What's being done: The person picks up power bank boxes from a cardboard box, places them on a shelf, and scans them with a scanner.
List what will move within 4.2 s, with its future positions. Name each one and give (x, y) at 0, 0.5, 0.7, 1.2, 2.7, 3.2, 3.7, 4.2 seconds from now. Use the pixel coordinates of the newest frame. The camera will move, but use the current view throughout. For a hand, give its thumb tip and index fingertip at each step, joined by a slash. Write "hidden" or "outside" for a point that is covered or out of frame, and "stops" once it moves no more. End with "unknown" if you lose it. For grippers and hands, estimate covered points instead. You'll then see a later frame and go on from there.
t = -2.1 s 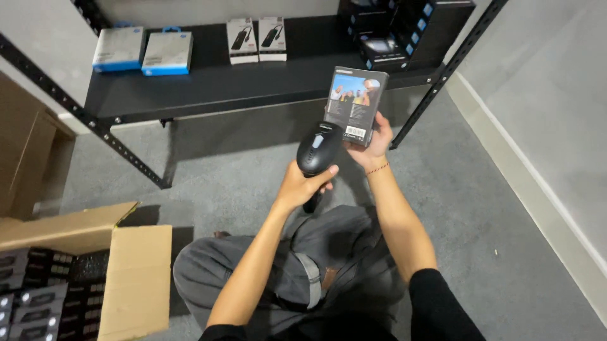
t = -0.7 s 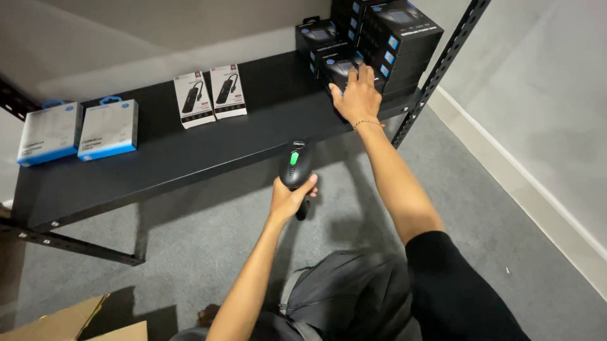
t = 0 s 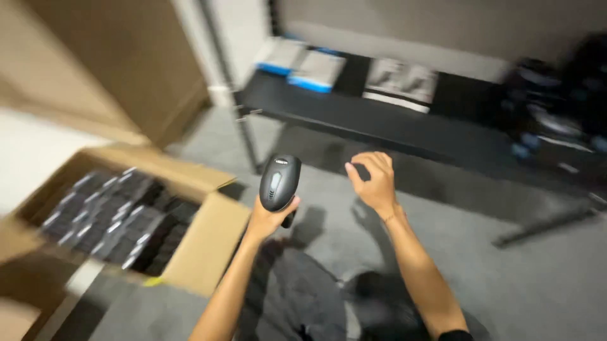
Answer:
black handheld barcode scanner: (279, 182) (86, 279) (77, 289) (97, 294) (122, 246) (124, 234) (136, 242) (140, 252)
open cardboard box with yellow tape: (133, 218) (133, 218) (133, 218) (145, 219) (166, 213) (171, 210) (172, 210) (180, 209)
black power bank box: hidden hidden hidden hidden (180, 211) (187, 209) (190, 209) (192, 212)
bunch of black power bank boxes: hidden hidden hidden hidden (174, 232) (185, 229) (189, 231) (183, 233)
left hand: (298, 200)/(292, 207) (123, 270)/(126, 282) (108, 282)/(111, 291) (130, 287)/(129, 295) (149, 248)/(143, 256) (154, 235)/(151, 247) (165, 247)/(162, 260) (165, 256)/(164, 266)
right hand: (346, 166)/(351, 166) (163, 248)/(161, 241) (150, 263)/(144, 249) (184, 291)/(180, 275) (210, 243)/(216, 230) (233, 232)/(246, 228) (232, 227)/(242, 226) (206, 219)/(201, 206)

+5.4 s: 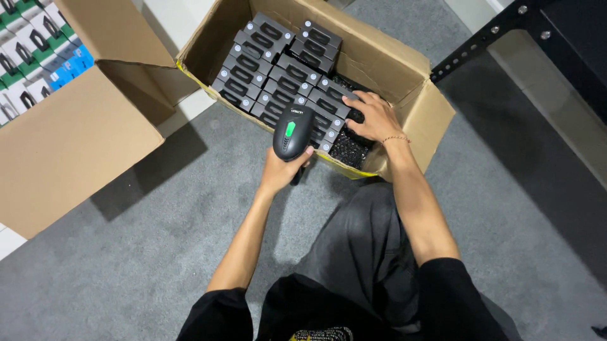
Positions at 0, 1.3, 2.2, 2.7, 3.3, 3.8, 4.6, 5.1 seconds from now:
black handheld barcode scanner: (293, 132) (295, 142) (444, 127) (589, 251) outside outside outside outside
black power bank box: (329, 102) (330, 96) (503, 181) outside outside outside outside outside
black power bank box: (336, 92) (336, 86) (582, 147) outside outside outside stops
left hand: (312, 149)/(309, 153) (315, 157)/(314, 165) (449, 168)/(445, 148) (584, 290)/(574, 268) outside outside outside outside
right hand: (348, 124)/(346, 103) (341, 114)/(345, 94) (550, 169)/(598, 141) outside outside outside outside outside

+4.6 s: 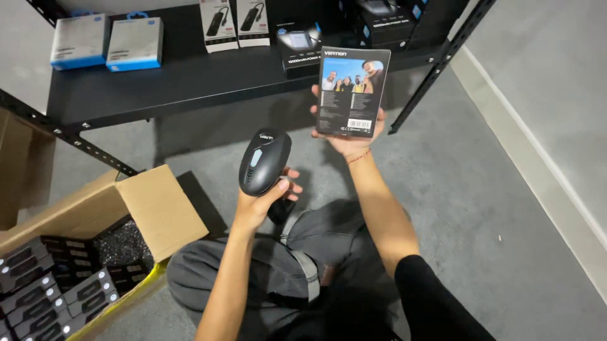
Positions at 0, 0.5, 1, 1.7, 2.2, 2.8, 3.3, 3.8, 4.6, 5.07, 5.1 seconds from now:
black handheld barcode scanner: (264, 162) (265, 180) (253, 189) (251, 174) (260, 174) (304, 99) outside (310, 3) (302, 25) (302, 34) (301, 34)
black power bank box: (351, 93) (302, 117) (284, 121) (287, 107) (292, 113) (354, 74) outside outside outside outside outside
left hand: (287, 182)/(289, 171) (287, 201)/(284, 209) (274, 210)/(273, 221) (273, 195)/(271, 199) (282, 196)/(280, 195) (330, 120)/(326, 113) (320, 19)/(319, 27) (327, 27)/(321, 37) (319, 47)/(315, 56) (317, 56)/(312, 64) (317, 57)/(312, 65)
right hand: (382, 107)/(331, 80) (335, 118)/(302, 96) (316, 117)/(283, 102) (320, 103)/(290, 94) (321, 109)/(290, 99) (338, 93)/(360, 48) outside outside outside stops

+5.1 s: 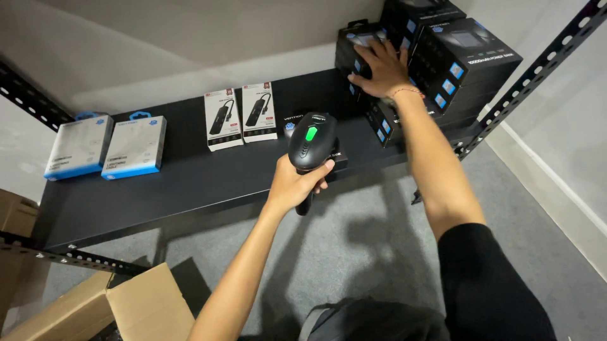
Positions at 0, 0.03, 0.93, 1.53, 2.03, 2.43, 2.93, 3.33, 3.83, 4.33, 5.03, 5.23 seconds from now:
black handheld barcode scanner: (312, 140) (311, 141) (276, 175) (229, 245) outside outside outside outside outside outside outside (268, 313)
black power bank box: (294, 130) (294, 130) (311, 134) (349, 177) (342, 297) (336, 289) (322, 295) (312, 293) (313, 308) (316, 275) (315, 271) (312, 250)
left hand: (331, 164)/(325, 171) (331, 164)/(325, 171) (300, 195)/(295, 203) (263, 261)/(262, 269) outside outside outside outside outside outside outside (308, 332)/(296, 307)
right hand: (351, 75)/(355, 46) (351, 75)/(355, 45) (301, 157)/(325, 123) (372, 187)/(346, 147) (386, 268)/(323, 233) (379, 257)/(322, 225) (361, 255)/(315, 238) (350, 256)/(309, 233) (349, 268)/(307, 247) (351, 244)/(314, 226) (352, 249)/(315, 226) (342, 254)/(324, 234)

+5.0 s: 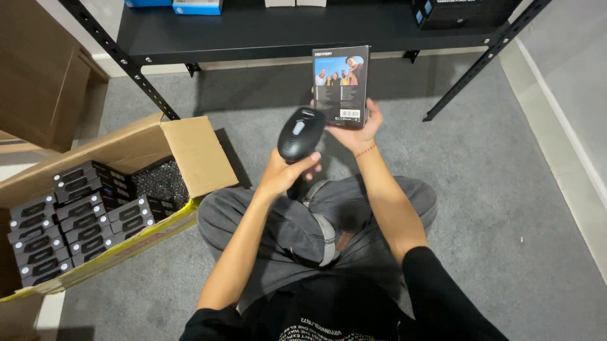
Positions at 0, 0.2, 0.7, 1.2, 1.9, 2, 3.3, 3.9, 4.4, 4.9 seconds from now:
black handheld barcode scanner: (302, 134) (297, 116) (344, 47) outside (379, 19) (377, 20) (376, 35) (370, 20) stops
black power bank box: (340, 87) (335, 95) (415, 44) outside outside outside outside outside outside outside
left hand: (322, 154)/(321, 154) (326, 133)/(318, 121) (365, 70)/(360, 70) (399, 18)/(393, 28) (394, 44)/(387, 51) (393, 44)/(385, 53) (392, 56)/(385, 62) (388, 38)/(377, 35) (384, 45)/(370, 50) (381, 40)/(367, 50)
right hand: (368, 100)/(340, 80) (355, 122)/(342, 105) (390, 76)/(429, 39) outside outside outside (419, 8)/outside (428, 7)/outside (436, 9)/outside (446, 8)/outside

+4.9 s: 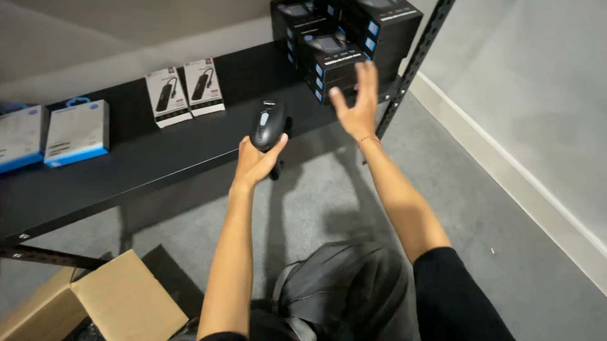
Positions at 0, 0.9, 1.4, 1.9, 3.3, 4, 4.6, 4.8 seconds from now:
black handheld barcode scanner: (268, 125) (270, 118) (272, 116) (274, 117) outside outside outside outside
left hand: (285, 138)/(275, 147) (288, 132)/(276, 144) (289, 131)/(276, 145) (291, 131)/(276, 147) outside outside outside outside
right hand: (334, 90)/(358, 63) (364, 69)/(409, 47) (365, 68)/(407, 47) (366, 69)/(407, 49) outside outside outside outside

